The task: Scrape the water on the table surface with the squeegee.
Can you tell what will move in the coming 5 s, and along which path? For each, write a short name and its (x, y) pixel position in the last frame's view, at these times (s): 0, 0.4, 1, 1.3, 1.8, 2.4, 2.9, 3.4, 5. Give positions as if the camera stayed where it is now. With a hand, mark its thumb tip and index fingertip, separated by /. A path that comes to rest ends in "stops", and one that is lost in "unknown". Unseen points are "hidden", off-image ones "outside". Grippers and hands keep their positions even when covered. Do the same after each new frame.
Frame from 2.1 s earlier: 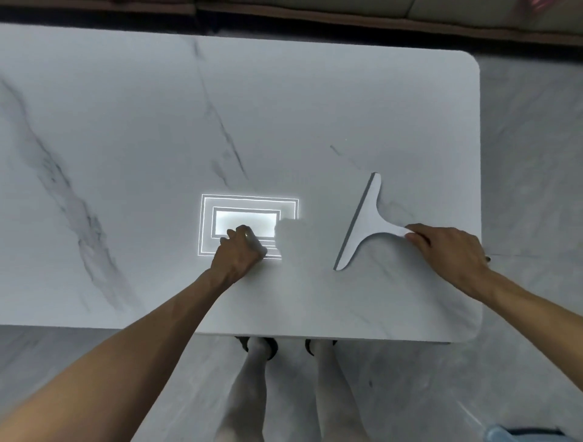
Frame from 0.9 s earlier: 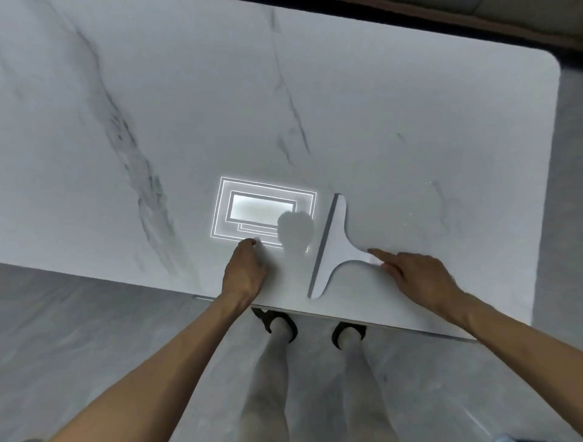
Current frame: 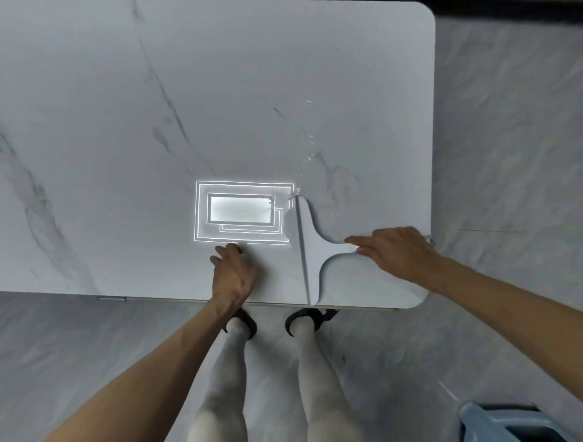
white squeegee: (330, 249) (308, 269) (345, 216) (319, 285) (392, 239) (401, 258) (357, 233) (358, 176) outside
left hand: (248, 266)/(238, 252) (223, 257)/(220, 249) (257, 244)/(257, 247) (259, 246)/(256, 240) (293, 257)/(286, 241) (288, 243)/(298, 261) (263, 222)/(260, 221) (251, 189)/(252, 185) (246, 136)/(233, 112)
right hand: (360, 248)/(348, 238) (325, 260)/(310, 251) (375, 218)/(364, 207) (345, 279)/(330, 268) (418, 228)/(403, 225) (416, 234)/(402, 236) (380, 212)/(364, 215) (386, 161)/(373, 162) (284, 25)/(276, 5)

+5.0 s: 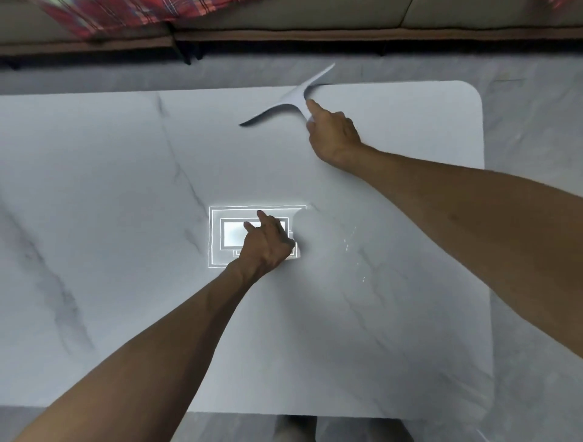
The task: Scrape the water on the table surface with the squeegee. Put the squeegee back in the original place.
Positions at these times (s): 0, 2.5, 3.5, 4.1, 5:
white squeegee: (301, 104) (490, 259) (426, 264) (434, 324) outside
left hand: (283, 242)/(266, 211) (343, 233)/(328, 232) (330, 363)/(326, 346) (339, 396)/(337, 380) unknown
right hand: (323, 132)/(312, 109) (506, 299)/(505, 267) (465, 294)/(448, 262) (482, 344)/(453, 319) outside

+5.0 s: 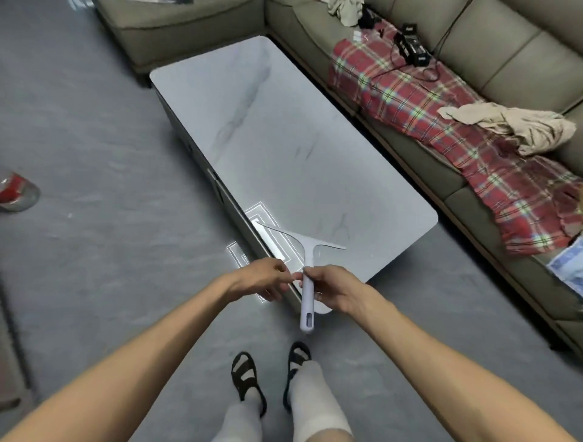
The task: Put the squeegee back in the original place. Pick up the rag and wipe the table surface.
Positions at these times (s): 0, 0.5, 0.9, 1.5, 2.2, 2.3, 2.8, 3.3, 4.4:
white squeegee: (308, 260) (274, 347) outside outside outside outside outside outside hidden
gray rag: hidden hidden outside outside outside outside outside outside (393, 339)
left hand: (297, 279)/(288, 286) outside/(292, 429) outside outside outside outside outside outside (403, 394)/(394, 384)
right hand: (304, 274)/(298, 276) (274, 397)/(284, 407) outside outside outside outside outside outside (433, 361)/(423, 359)

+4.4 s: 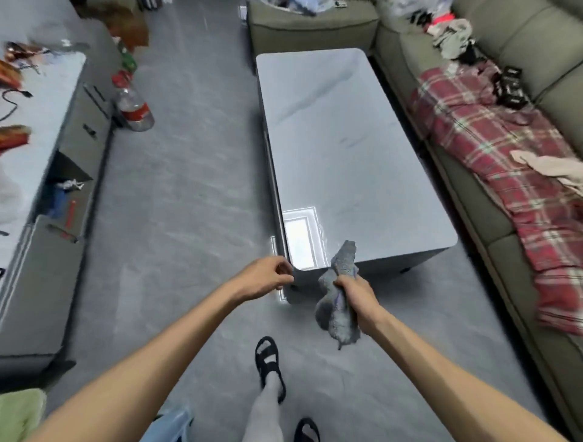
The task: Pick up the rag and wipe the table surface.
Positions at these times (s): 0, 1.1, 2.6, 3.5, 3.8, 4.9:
gray rag: (340, 296) (406, 237) (310, 255) (373, 252) (364, 261) (317, 271)
left hand: (294, 275)/(295, 272) (309, 230)/(303, 226) (292, 227)/(284, 223) (333, 232)/(323, 227) (341, 230)/(324, 223) (299, 233)/(293, 225)
right hand: (341, 281)/(336, 281) (384, 217)/(398, 214) (299, 253)/(292, 242) (362, 230)/(374, 228) (367, 246)/(362, 237) (316, 263)/(308, 256)

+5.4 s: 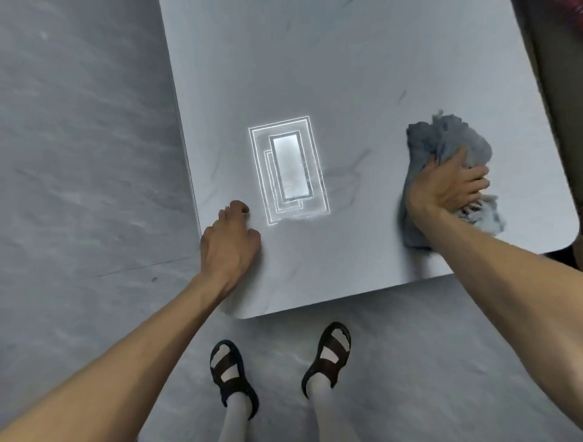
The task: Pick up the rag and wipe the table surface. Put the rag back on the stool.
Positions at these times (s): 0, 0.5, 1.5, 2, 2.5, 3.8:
gray rag: (448, 180) (252, 243) (435, 200) (463, 235) (227, 335) outside
left hand: (239, 227)/(237, 208) (158, 232)/(149, 216) (269, 262)/(262, 238) (275, 271)/(271, 255) (236, 396)/(221, 361) outside
right hand: (429, 157)/(448, 153) (247, 275)/(227, 267) (414, 194)/(432, 188) (449, 234)/(452, 211) (226, 331)/(234, 304) outside

